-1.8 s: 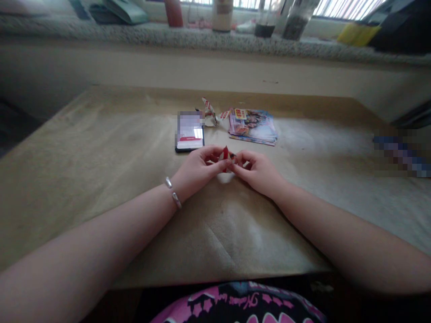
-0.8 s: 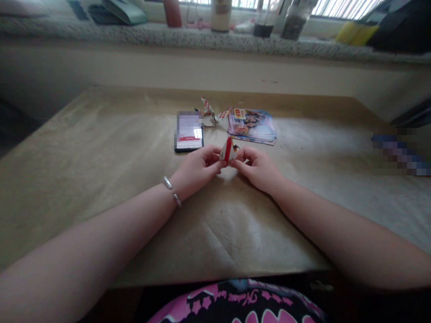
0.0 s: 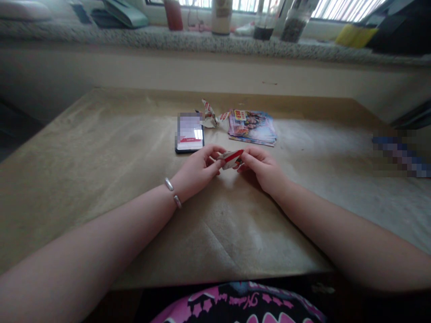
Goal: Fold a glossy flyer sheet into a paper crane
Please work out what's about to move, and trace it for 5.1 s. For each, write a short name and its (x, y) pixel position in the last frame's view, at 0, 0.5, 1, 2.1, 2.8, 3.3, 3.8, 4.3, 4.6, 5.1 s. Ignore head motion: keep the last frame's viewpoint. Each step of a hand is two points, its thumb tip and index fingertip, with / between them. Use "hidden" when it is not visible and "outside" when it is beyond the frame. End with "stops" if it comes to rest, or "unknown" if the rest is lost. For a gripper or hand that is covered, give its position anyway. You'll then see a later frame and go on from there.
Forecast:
left hand: (227, 161)/(227, 157) (225, 161)/(224, 157) (224, 160)/(215, 160) (229, 162)/(227, 165) (224, 160)/(222, 167) (225, 162)/(225, 167) (225, 157)/(220, 159) (233, 160)/(225, 167) stops
right hand: (238, 154)/(237, 164) (234, 158)/(234, 162) (227, 167)/(233, 168) (230, 163)/(232, 165) (236, 161)/(235, 161) (233, 160)/(235, 159) (233, 156)/(236, 160) (231, 156)/(235, 162) (232, 155)/(235, 168) (235, 153)/(237, 165)

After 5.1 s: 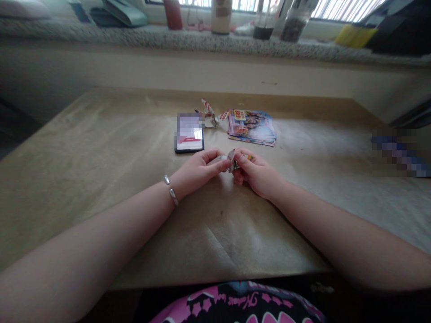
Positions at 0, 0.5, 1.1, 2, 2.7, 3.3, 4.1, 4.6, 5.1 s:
paper crane folded from a flyer: (232, 161) (231, 161) (231, 158) (232, 157) (232, 156) (232, 157) (232, 155) (233, 155) (228, 154)
left hand: (235, 162)/(226, 169) (233, 160)/(225, 170) (228, 155)/(222, 165) (229, 154)/(222, 166) (230, 154)/(222, 164) (229, 156)/(221, 166) (228, 154)/(219, 165) (228, 154)/(219, 166) (222, 151)/(220, 158)
right hand: (234, 153)/(236, 165) (234, 153)/(237, 165) (235, 151)/(234, 159) (232, 152)/(233, 157) (233, 154)/(237, 157) (234, 154)/(238, 157) (235, 147)/(233, 151) (236, 146)/(233, 148) (234, 152)/(236, 152)

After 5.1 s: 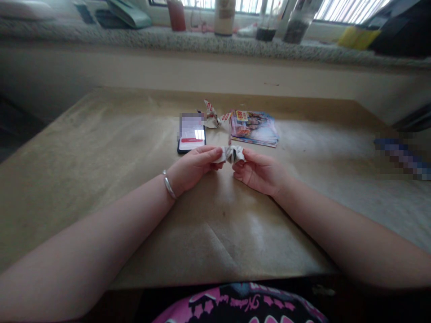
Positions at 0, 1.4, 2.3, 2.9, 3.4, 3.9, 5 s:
paper crane folded from a flyer: (232, 154) (233, 142) (235, 147) (236, 146) (229, 137) (219, 124) (220, 124)
left hand: (227, 151)/(224, 159) (220, 154)/(214, 152) (235, 157)/(234, 159) (235, 164)/(228, 171) (227, 166)/(224, 174) (225, 166)/(224, 172) (223, 167)/(224, 171)
right hand: (237, 152)/(239, 153) (248, 149)/(254, 152) (243, 145)/(251, 148) (242, 144)/(250, 150) (236, 137)/(240, 137) (228, 126)/(227, 127) (250, 140)/(247, 130)

